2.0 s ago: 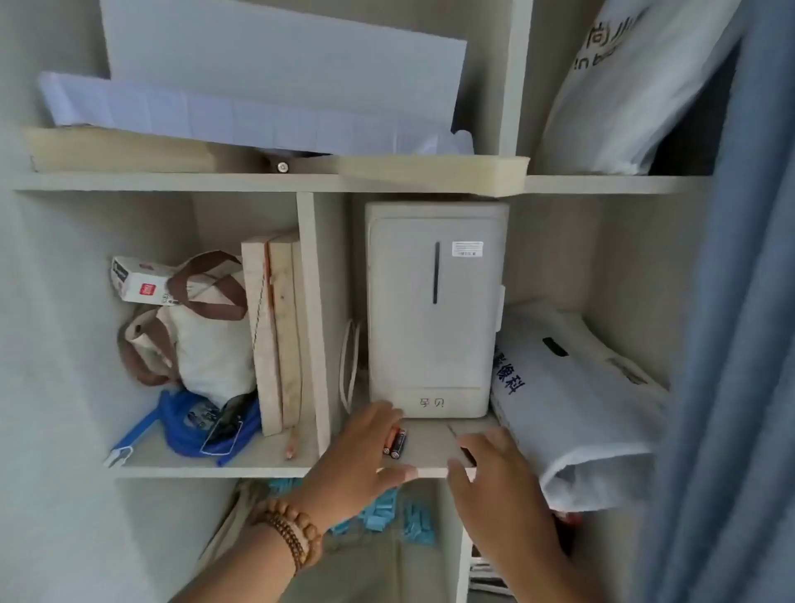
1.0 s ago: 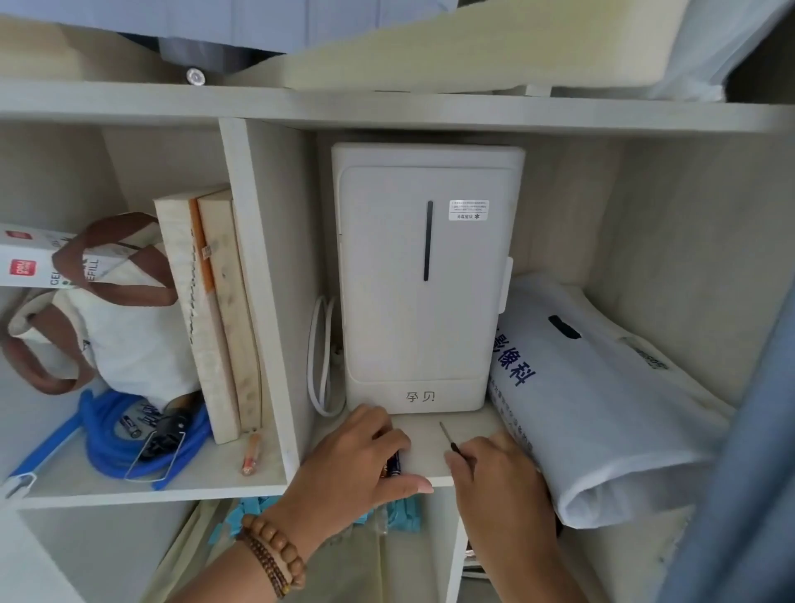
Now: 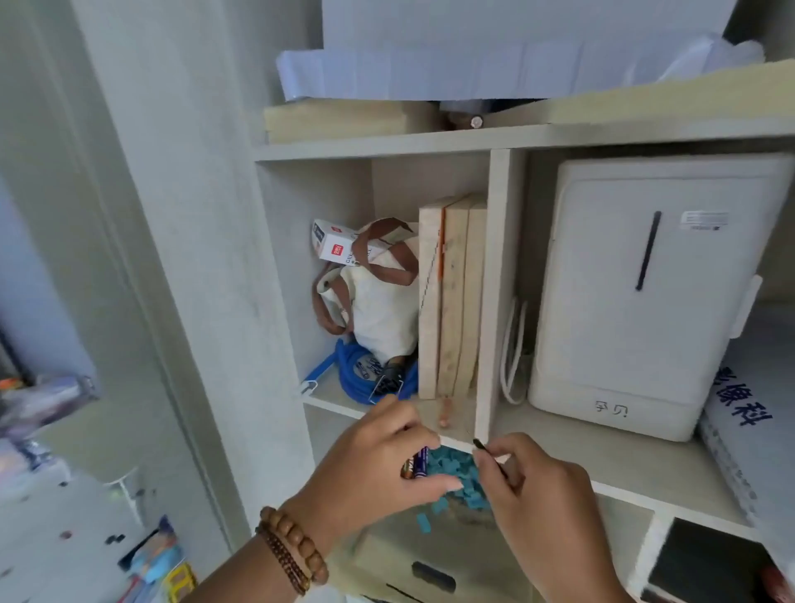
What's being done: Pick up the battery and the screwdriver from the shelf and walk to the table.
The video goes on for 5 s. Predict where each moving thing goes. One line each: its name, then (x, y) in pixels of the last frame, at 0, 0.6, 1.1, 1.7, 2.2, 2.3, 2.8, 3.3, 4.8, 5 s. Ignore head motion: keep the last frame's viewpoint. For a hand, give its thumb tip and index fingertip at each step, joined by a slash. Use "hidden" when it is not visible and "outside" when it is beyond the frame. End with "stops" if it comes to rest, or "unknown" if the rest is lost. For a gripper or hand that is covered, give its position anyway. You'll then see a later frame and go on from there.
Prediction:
bunch of three orange and blue batteries: (416, 464) outside outside outside outside outside outside outside (87, 436) (91, 441)
small black screwdriver: (484, 451) outside outside outside outside outside outside outside (96, 438) (102, 438)
left hand: (456, 477)/(431, 442) outside outside outside outside outside outside outside (77, 433)/(82, 428) (86, 435)/(89, 432)
right hand: (470, 459)/(479, 466) outside outside outside outside outside outside outside (93, 441)/(89, 443) (98, 442)/(94, 442)

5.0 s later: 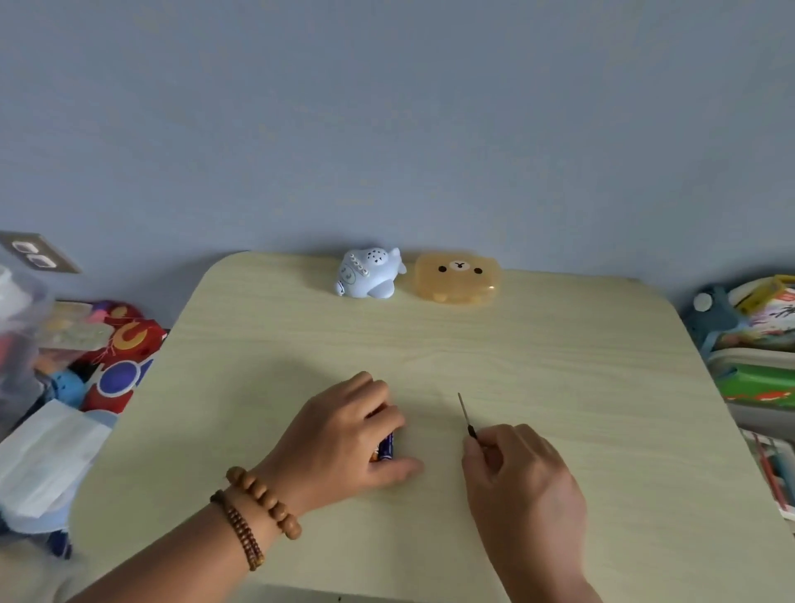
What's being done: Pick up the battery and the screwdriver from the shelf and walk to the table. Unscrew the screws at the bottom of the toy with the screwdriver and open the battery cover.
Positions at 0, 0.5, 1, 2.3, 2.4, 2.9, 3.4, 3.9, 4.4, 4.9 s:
bunch of three orange and blue batteries: (383, 448) (379, 459) (379, 431) (348, 442) (348, 442) (348, 442) (348, 442) (348, 442) hidden hidden
small black screwdriver: (472, 433) (472, 422) (470, 438) (466, 459) (465, 455) (467, 450) (518, 460) (523, 479) (528, 503) (561, 472)
light blue toy airplane: (369, 274) (369, 274) (369, 274) (369, 274) (369, 274) (381, 271) (415, 395) (441, 468) (449, 476) (445, 476)
light blue battery cover: hidden hidden hidden hidden hidden hidden (417, 408) (440, 470) (448, 480) (442, 480)
left hand: (425, 452)/(390, 426) (415, 448)/(391, 415) (415, 466)/(389, 422) (380, 474)/(377, 392) (369, 375)/(360, 309) (381, 291)/(381, 255) (430, 390)/(441, 353) (478, 501)/(475, 423) (450, 545)/(476, 440) (446, 541)/(470, 440)
right hand: (467, 450)/(476, 463) (471, 425)/(477, 434) (464, 449)/(475, 459) (455, 463)/(475, 480) (457, 466)/(475, 478) (468, 452)/(488, 479) (496, 453)/(525, 478) (460, 540)/(483, 435) (468, 537)/(473, 435) (572, 481)/(574, 481)

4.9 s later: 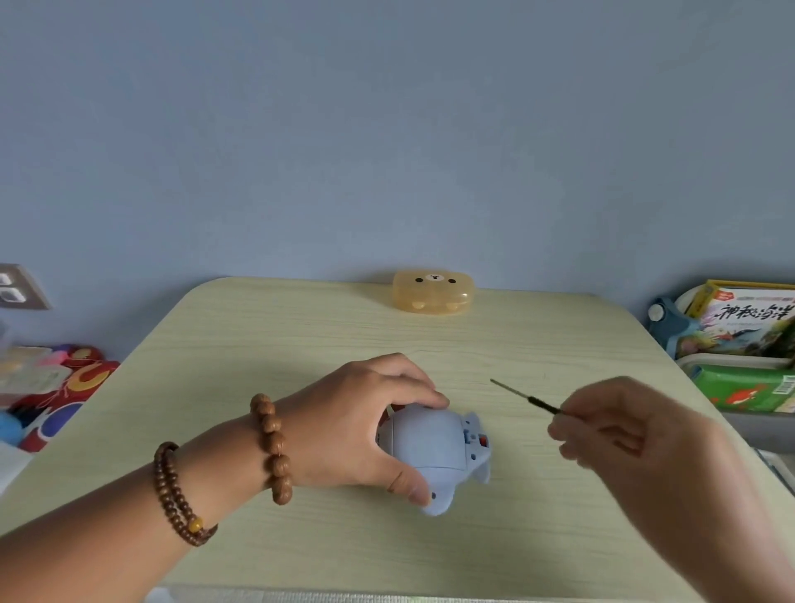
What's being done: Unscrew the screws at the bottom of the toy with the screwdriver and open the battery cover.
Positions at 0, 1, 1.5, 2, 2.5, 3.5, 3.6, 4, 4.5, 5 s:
small black screwdriver: (547, 407) (526, 428) (504, 419) (496, 431) (496, 432) (491, 440) (515, 421) (491, 438) (492, 443) (550, 413)
right hand: (561, 430)/(562, 421) (548, 434)/(523, 438) (485, 383)/(514, 397) (482, 409)/(508, 407) (479, 408)/(526, 411) (470, 414)/(522, 412) (471, 422)/(500, 399) (472, 413)/(524, 411) (470, 422)/(505, 420) (499, 406)/(510, 418)

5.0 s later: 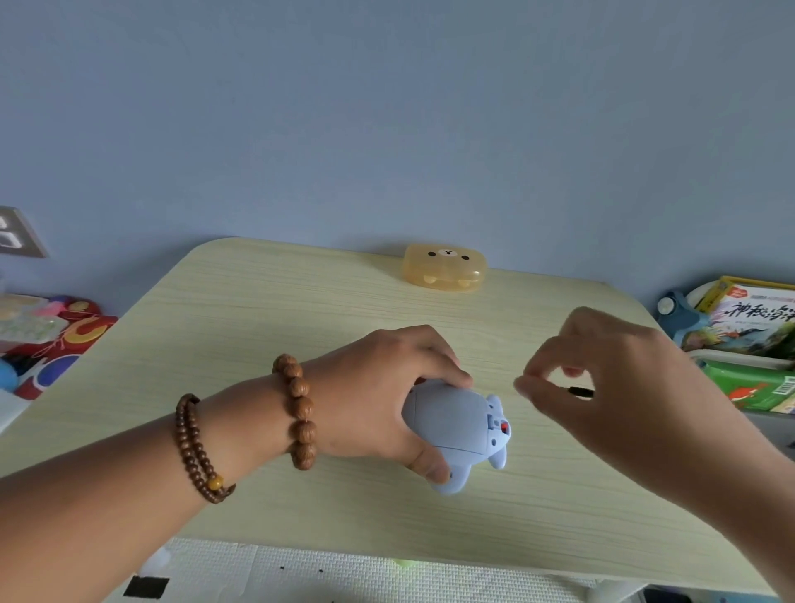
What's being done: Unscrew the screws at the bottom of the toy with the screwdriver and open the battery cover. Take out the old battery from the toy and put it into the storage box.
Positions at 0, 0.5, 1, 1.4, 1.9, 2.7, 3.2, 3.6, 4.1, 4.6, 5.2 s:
small black screwdriver: (571, 390) (582, 446) (577, 444) stops
light blue toy airplane: (452, 428) (453, 429) (451, 427) (453, 428) (452, 428) (486, 414) (494, 411) (470, 425) (452, 418) stops
light blue battery cover: (451, 420) (451, 419) (452, 417) (452, 418) (451, 416) hidden hidden (466, 412) (392, 334) (283, 360) (275, 368)
left hand: (453, 478)/(477, 383) (450, 478)/(477, 380) (450, 478)/(478, 383) (450, 481)/(478, 381) (452, 481)/(477, 379) (527, 407)/(482, 382) (521, 393)/(486, 381) (483, 444)/(483, 382) (418, 353)/(394, 318) (306, 356)/(272, 343) (333, 342)/(283, 303)
right hand: (518, 380)/(527, 393) (562, 381)/(558, 392) (556, 398)/(553, 405) (547, 390)/(548, 389) (465, 478)/(471, 402) (474, 477)/(474, 413) (470, 475)/(483, 421) (466, 469)/(481, 412) (468, 469)/(472, 404) (466, 469)/(469, 405) (469, 464)/(471, 396)

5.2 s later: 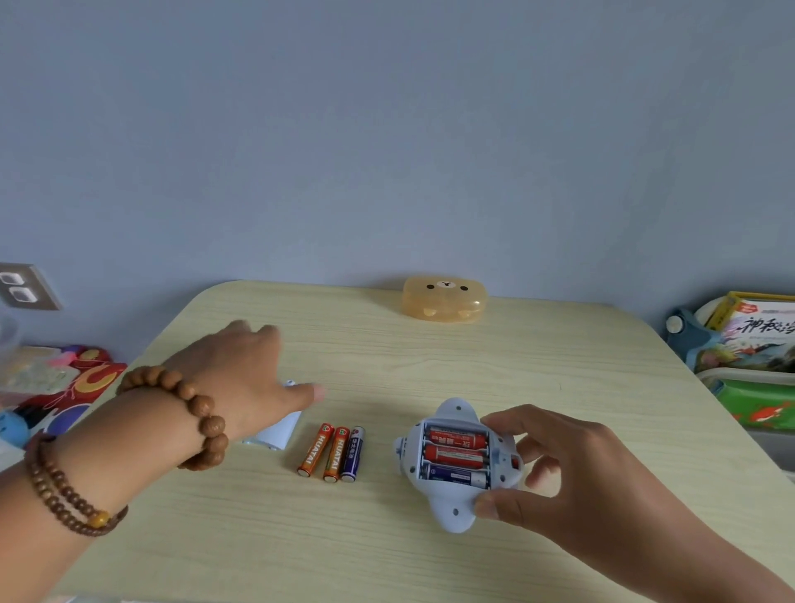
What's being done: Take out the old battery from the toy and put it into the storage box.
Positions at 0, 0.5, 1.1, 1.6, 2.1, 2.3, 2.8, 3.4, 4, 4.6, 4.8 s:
yellow bear-face storage box: (443, 298) (443, 298) (438, 302) (443, 315) (432, 331) (437, 331) (451, 315) (448, 347) (442, 368) (443, 355) (443, 355)
left hand: (331, 385)/(283, 347) (477, 526)/(479, 407) (474, 515)/(478, 394) (475, 508)/(469, 379) (425, 379)/(413, 305) (435, 378)/(415, 303) (437, 365)/(404, 265) (418, 376)/(431, 373) (417, 400)/(431, 389) (412, 401)/(430, 375) (437, 397)/(446, 374)
right hand: (473, 513)/(471, 439) (478, 497)/(464, 405) (439, 321)/(436, 275) (434, 339)/(437, 288) (436, 367)/(422, 310) (442, 356)/(421, 300) (465, 225)/(470, 244) (451, 286)/(457, 309) (438, 314)/(441, 316) (450, 542)/(450, 403) (468, 536)/(453, 415)

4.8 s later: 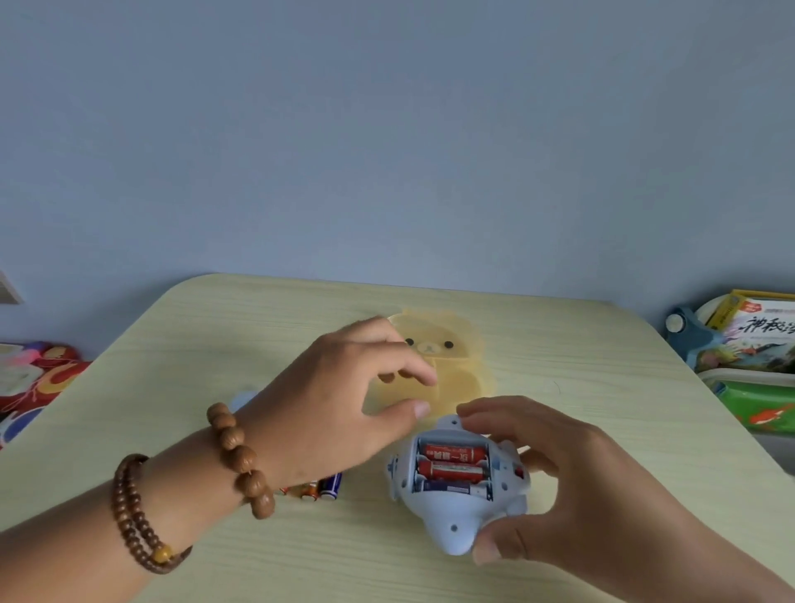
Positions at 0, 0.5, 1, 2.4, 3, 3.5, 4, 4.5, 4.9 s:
light blue toy airplane: (456, 479) (454, 493) (461, 501) (453, 488) (449, 486) (443, 474) stops
red battery: (453, 453) hidden hidden (468, 443) (461, 436) (429, 357) (394, 367) (394, 387) (391, 382)
left hand: (429, 407)/(439, 381) (475, 455)/(455, 430) (484, 457)/(465, 430) (464, 453)/(481, 436) (461, 446)/(467, 431) (435, 356)/(439, 323) (408, 400)/(416, 346) (402, 408)/(410, 385) (400, 407)/(408, 371)
right hand: (463, 570)/(446, 428) (467, 585)/(445, 448) (464, 583)/(449, 448) (456, 575)/(455, 443) (452, 577)/(459, 448) (446, 579)/(455, 434) stops

